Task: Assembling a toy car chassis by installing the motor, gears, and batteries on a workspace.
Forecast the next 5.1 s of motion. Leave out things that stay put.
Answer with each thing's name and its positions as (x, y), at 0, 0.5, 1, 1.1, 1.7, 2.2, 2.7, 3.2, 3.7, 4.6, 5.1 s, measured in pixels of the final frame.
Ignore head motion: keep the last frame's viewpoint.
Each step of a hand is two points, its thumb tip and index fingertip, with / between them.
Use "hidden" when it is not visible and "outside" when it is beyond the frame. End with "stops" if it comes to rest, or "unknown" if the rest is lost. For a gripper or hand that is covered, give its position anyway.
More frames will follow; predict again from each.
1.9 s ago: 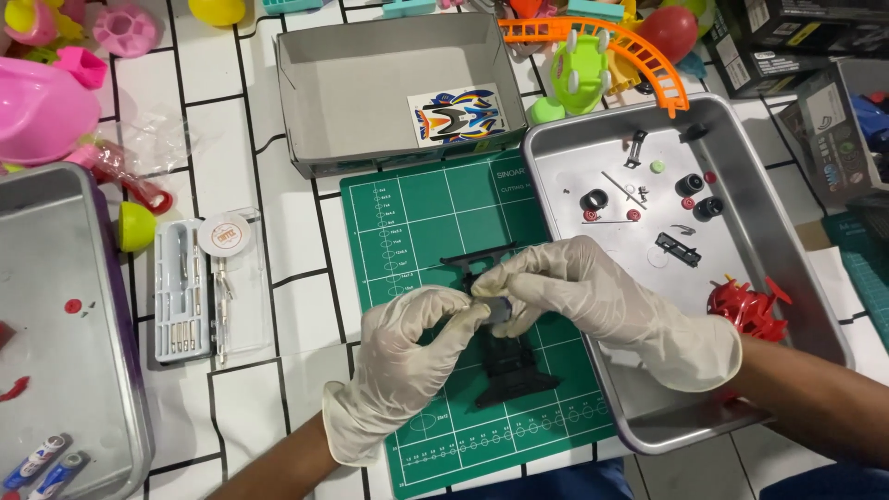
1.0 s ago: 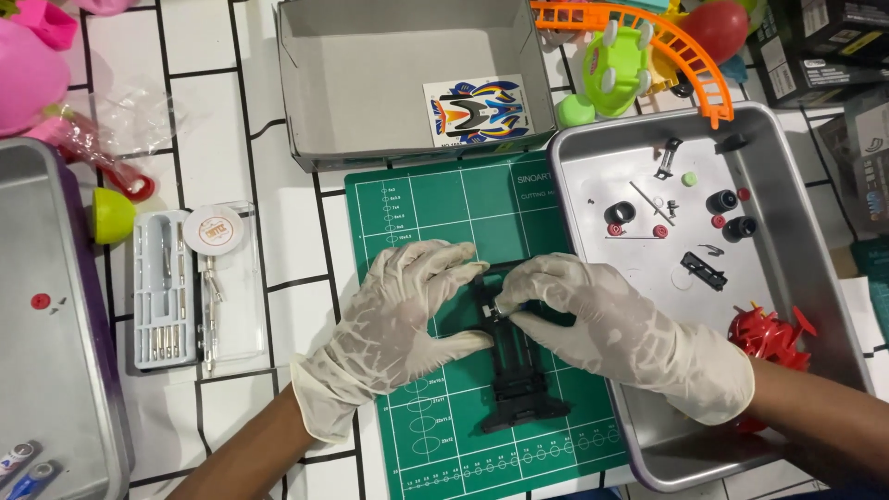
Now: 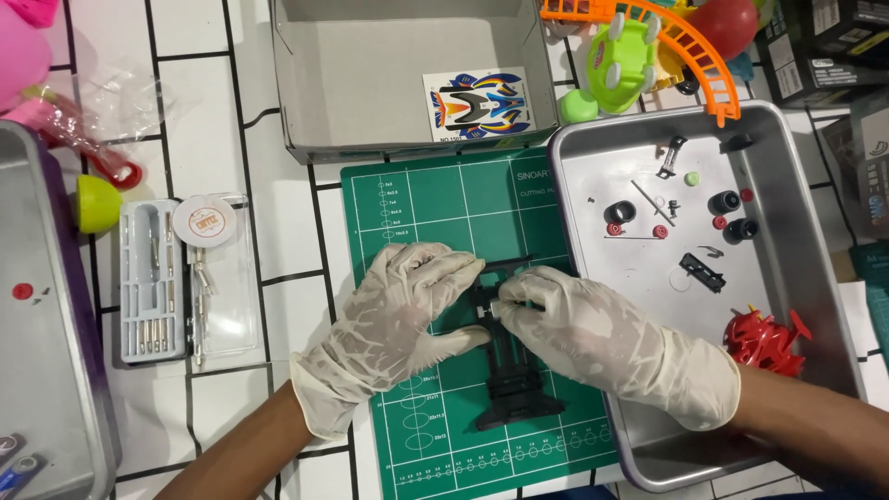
left hand: (486, 336)/(481, 263) (475, 315)/(483, 292) (483, 317)/(503, 271) (477, 311)/(500, 271) (496, 317)/(507, 270) (503, 347)/(509, 270) (499, 339)/(506, 270) (495, 333)/(501, 270) (494, 331)/(497, 273) (513, 389)/(495, 379) (508, 357)/(495, 377)
right hand: (507, 318)/(496, 301) (519, 319)/(508, 304) (544, 305)/(524, 295) (615, 276)/(584, 260) (682, 387)/(681, 354) (786, 326)/(765, 298) (730, 259)/(723, 250) (719, 262)/(711, 250) (717, 269)/(708, 249) (544, 381)/(546, 385) (549, 376)/(547, 380)

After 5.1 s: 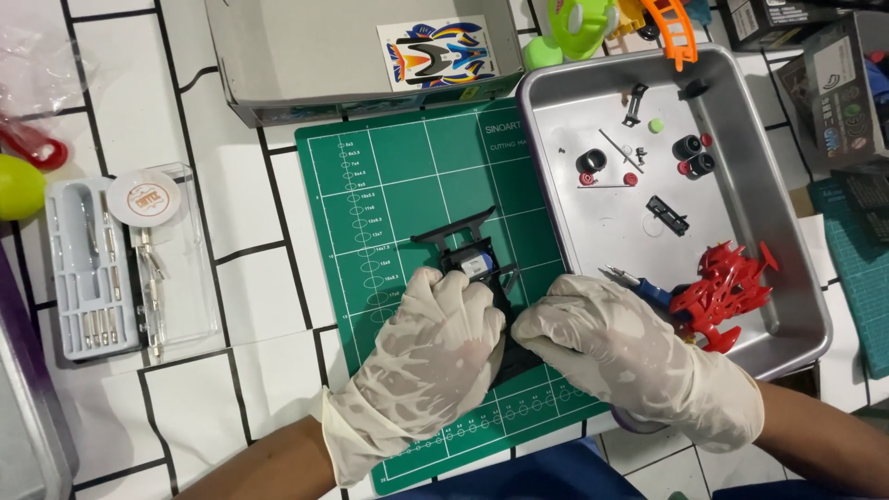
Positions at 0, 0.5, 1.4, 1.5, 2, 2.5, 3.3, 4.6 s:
left hand: (483, 313)/(472, 335) (482, 304)/(473, 325) (514, 324)/(517, 307) (510, 323)/(512, 301) (500, 330)/(513, 293) (494, 319)/(520, 289) (498, 344)/(520, 303) (455, 260)/(447, 231)
right hand: (525, 326)/(524, 329) (523, 333)/(522, 327) (534, 330)/(544, 306) (533, 328)/(545, 310) (526, 331)/(530, 321) (528, 327)/(529, 325) (534, 330)/(528, 338) (542, 335)/(528, 339)

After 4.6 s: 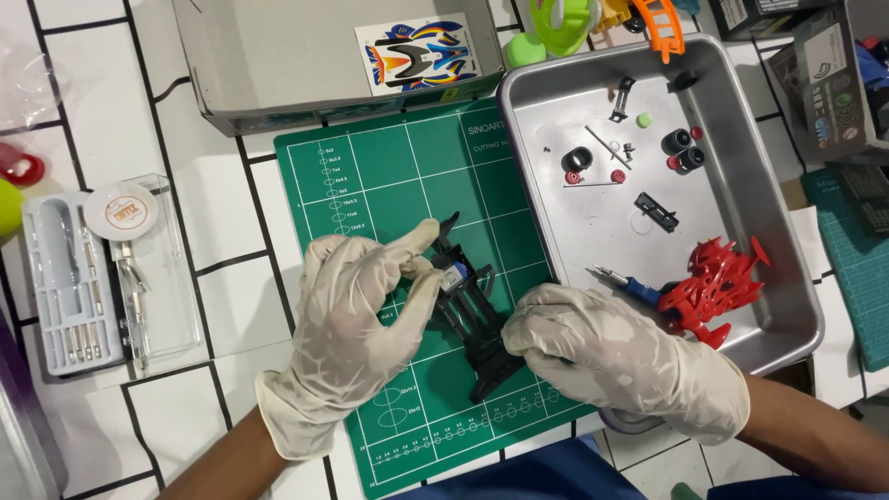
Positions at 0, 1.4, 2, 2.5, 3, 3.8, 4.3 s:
blue and white AA battery: hidden hidden hidden (331, 406) (501, 300) (552, 225) (520, 253)
blue and white AA battery: hidden outside outside (318, 427) (470, 302) (361, 225) (398, 278)
left hand: (435, 266)/(424, 238) outside outside (334, 436)/(343, 371) (493, 318)/(483, 289) (392, 232)/(373, 241) (431, 318)/(386, 278)
right hand: (528, 338)/(513, 343) (650, 336)/(618, 268) (696, 351)/(727, 310) (659, 336)/(643, 300) (510, 322)/(505, 285) (563, 218)/(559, 148) (481, 303)/(456, 254)

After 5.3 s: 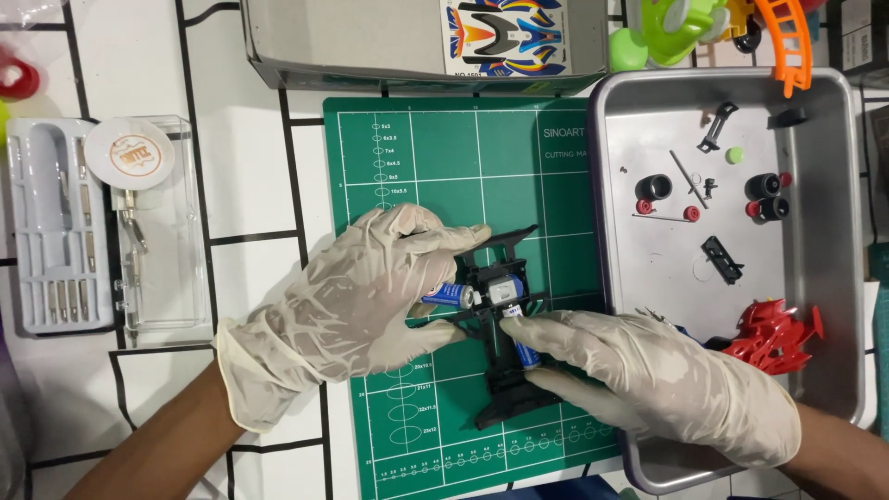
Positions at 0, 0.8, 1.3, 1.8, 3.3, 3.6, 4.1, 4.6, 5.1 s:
left hand: (462, 338)/(483, 237) (461, 345)/(484, 244) (463, 346)/(486, 243) (461, 347)/(462, 269) (464, 336)/(439, 291) (464, 335)/(456, 279) (461, 330)/(426, 293) (461, 337)/(425, 291) (466, 340)/(479, 247)
right hand: (530, 377)/(512, 317) (523, 376)/(501, 332) (558, 361)/(517, 314) (514, 351)/(518, 319) (547, 368)/(518, 367) (515, 380)/(509, 323) (599, 363)/(526, 373) (564, 371)/(516, 344) (561, 362)/(511, 337)

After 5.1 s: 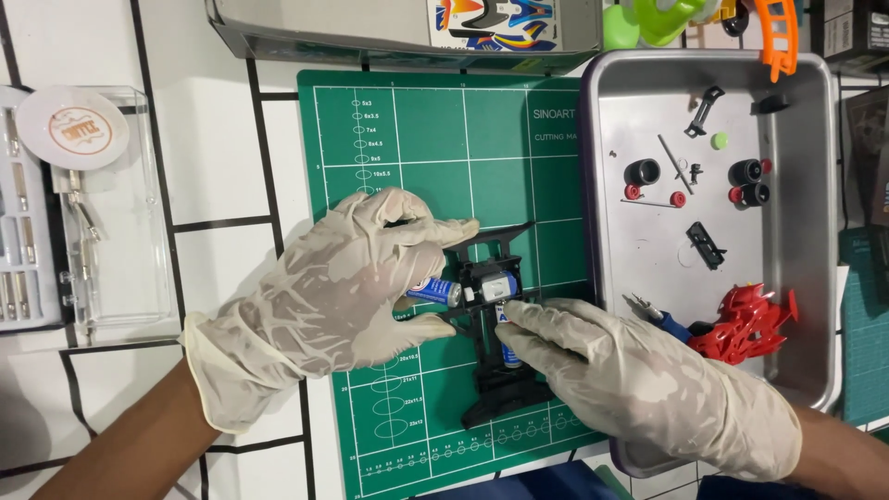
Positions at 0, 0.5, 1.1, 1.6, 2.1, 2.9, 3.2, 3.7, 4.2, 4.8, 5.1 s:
blue and white AA battery: (433, 290) (438, 292) (440, 295) (441, 303) (436, 295) (633, 437) (647, 419) (599, 381) (538, 349) (496, 334) (493, 323)
left hand: (457, 333)/(470, 237) (457, 334)/(434, 270) (456, 341)/(448, 257) (458, 331)/(421, 285) (453, 338)/(416, 284) (623, 457)/(585, 426) (640, 464)/(645, 396) (589, 386)/(603, 325) (532, 359)/(530, 311) (469, 373)/(472, 205) (471, 360)/(478, 216)
right hand: (551, 353)/(502, 329) (516, 350)/(507, 327) (520, 353)/(504, 334) (543, 361)/(509, 345) (511, 340)/(502, 313) (620, 435)/(735, 425) (634, 418)/(672, 395) (608, 422)/(623, 313) (552, 412)/(560, 393) (526, 397)/(491, 378) (523, 382)/(497, 366)

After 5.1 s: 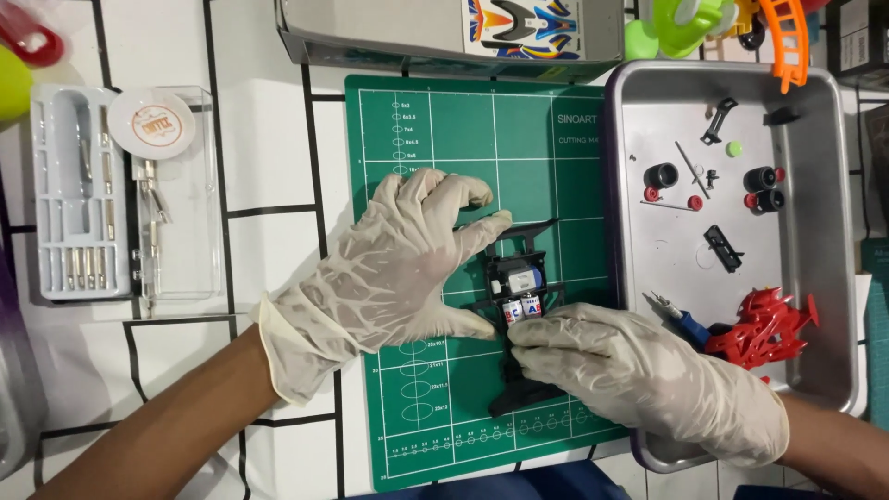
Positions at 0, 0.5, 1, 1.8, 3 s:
blue and white AA battery: (514, 315) (512, 318) (513, 313) (513, 320) (583, 316)
right hand: (543, 373)/(518, 355) (537, 366)/(508, 349) (543, 368)/(512, 347) (536, 365)/(511, 348) (601, 327)/(664, 287)

